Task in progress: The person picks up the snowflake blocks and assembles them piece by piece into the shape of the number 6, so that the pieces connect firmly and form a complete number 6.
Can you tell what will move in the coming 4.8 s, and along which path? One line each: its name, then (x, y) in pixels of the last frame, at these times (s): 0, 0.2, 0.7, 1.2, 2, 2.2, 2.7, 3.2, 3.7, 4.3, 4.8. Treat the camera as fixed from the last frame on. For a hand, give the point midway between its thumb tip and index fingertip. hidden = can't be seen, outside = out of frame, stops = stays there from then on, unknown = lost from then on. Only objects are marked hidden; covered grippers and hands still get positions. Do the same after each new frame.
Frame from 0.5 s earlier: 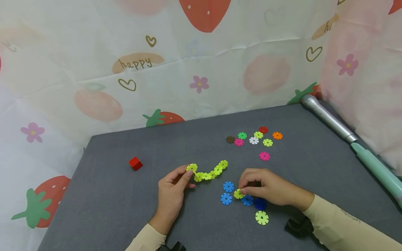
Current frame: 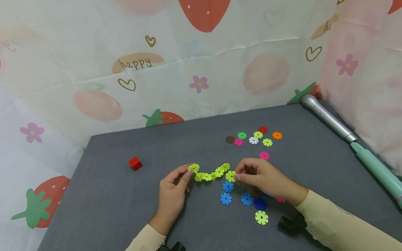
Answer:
yellow-green snowflake block: (231, 176) (226, 172) (212, 167) (205, 167) (203, 168) (201, 167) (195, 167) (191, 168) stops
yellow-green snowflake block: (261, 218) (261, 218) (261, 218) (261, 218) (261, 218) (261, 218) (261, 218) (261, 218) (261, 218) (263, 218) (257, 204)
right hand: (231, 174) (226, 171) (213, 166) (207, 168) (204, 169) (202, 168) (221, 152) (240, 156) (246, 188) (254, 213) (250, 198)

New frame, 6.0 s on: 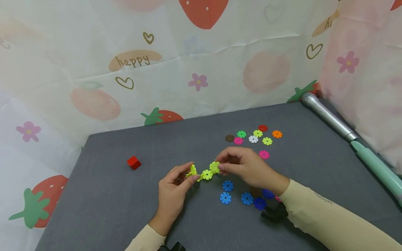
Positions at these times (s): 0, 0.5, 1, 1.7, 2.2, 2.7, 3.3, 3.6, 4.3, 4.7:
curved chain of yellow-green snowflake blocks: (207, 175) (207, 175) (208, 175) (208, 169) (207, 166) (205, 164) (204, 163) (204, 163) (207, 168) (208, 167)
yellow-green snowflake block: (215, 167) (200, 165) (198, 168) (192, 168) (187, 167) (181, 164) (180, 163) (183, 164) (190, 166) (193, 167)
light blue snowflake block: (228, 185) (228, 185) (228, 185) (228, 185) (228, 185) (228, 185) (228, 185) (229, 187) (226, 175) (222, 169)
left hand: (194, 167) (196, 168) (195, 168) (194, 166) (191, 164) (186, 162) (183, 160) (184, 162) (190, 166) (192, 167)
right hand: (214, 163) (201, 162) (198, 165) (200, 155) (221, 146) (229, 148) (223, 178) (225, 182) (226, 172) (223, 167)

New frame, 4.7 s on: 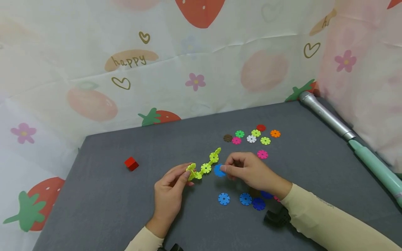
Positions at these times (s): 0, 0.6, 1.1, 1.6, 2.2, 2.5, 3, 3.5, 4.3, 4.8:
curved chain of yellow-green snowflake blocks: (206, 168) (201, 174) (199, 174) (196, 174) (201, 170) (203, 168) (203, 169) (203, 173) (204, 173) (199, 178)
yellow-green snowflake block: (191, 167) (194, 169) (193, 170) (191, 170) (181, 168) (177, 170) (177, 171) (176, 171) (178, 173) (181, 173)
light blue snowflake block: (220, 170) (204, 164) (200, 164) (198, 164) (186, 162) (181, 165) (181, 166) (181, 166) (184, 167) (187, 166)
light blue snowflake block: (224, 199) (224, 199) (224, 199) (224, 199) (224, 199) (224, 199) (224, 199) (224, 199) (224, 189) (213, 177)
left hand: (190, 167) (192, 169) (192, 170) (191, 169) (182, 165) (183, 163) (185, 162) (184, 161) (187, 163) (187, 163)
right hand: (221, 168) (206, 163) (201, 161) (198, 162) (208, 157) (226, 153) (237, 161) (221, 190) (223, 183) (213, 171)

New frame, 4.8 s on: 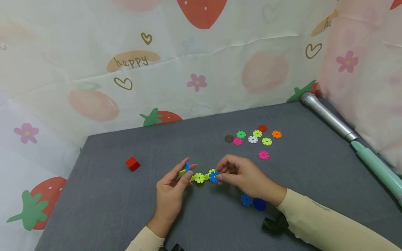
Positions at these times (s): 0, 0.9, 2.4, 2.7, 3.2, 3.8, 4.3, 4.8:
light blue snowflake block: (214, 177) (196, 164) (194, 163) (192, 165) (185, 163) stops
right hand: (214, 171) (197, 160) (196, 159) (195, 161) (210, 148) (238, 157) (238, 191) (241, 192)

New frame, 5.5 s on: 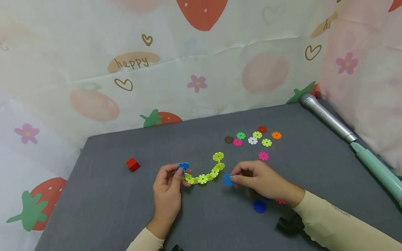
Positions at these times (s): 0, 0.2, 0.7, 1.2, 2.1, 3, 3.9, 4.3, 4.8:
light blue snowflake block: (229, 180) (221, 174) (202, 165) (195, 162) (193, 164) (189, 163) (188, 166) stops
right hand: (227, 176) (221, 172) (204, 164) (197, 162) (194, 164) (209, 156) (245, 174) (250, 189) (249, 185)

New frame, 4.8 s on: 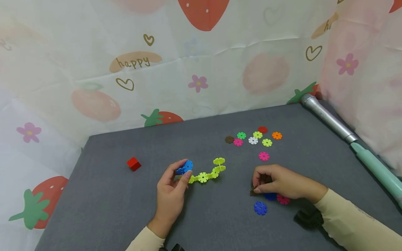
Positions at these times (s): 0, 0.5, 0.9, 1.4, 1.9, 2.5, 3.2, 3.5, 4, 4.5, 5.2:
curved chain of yellow-green snowflake blocks: (204, 177) (204, 177) (204, 177) (204, 177) (204, 177) (203, 177) (203, 175) (202, 175) (204, 172) stops
light blue snowflake block: (188, 166) (189, 166) (189, 166) (191, 167) (192, 168) (193, 170) (185, 168) (180, 167) stops
brown snowflake block: (253, 190) (235, 177) (218, 172) (203, 164) (200, 165) (199, 166) (191, 162) (185, 161) (182, 161) (179, 161) (183, 161)
right hand: (249, 184) (232, 171) (218, 169) (205, 162) (201, 163) (200, 163) (201, 156) (219, 148) (244, 152) (254, 168) (254, 200)

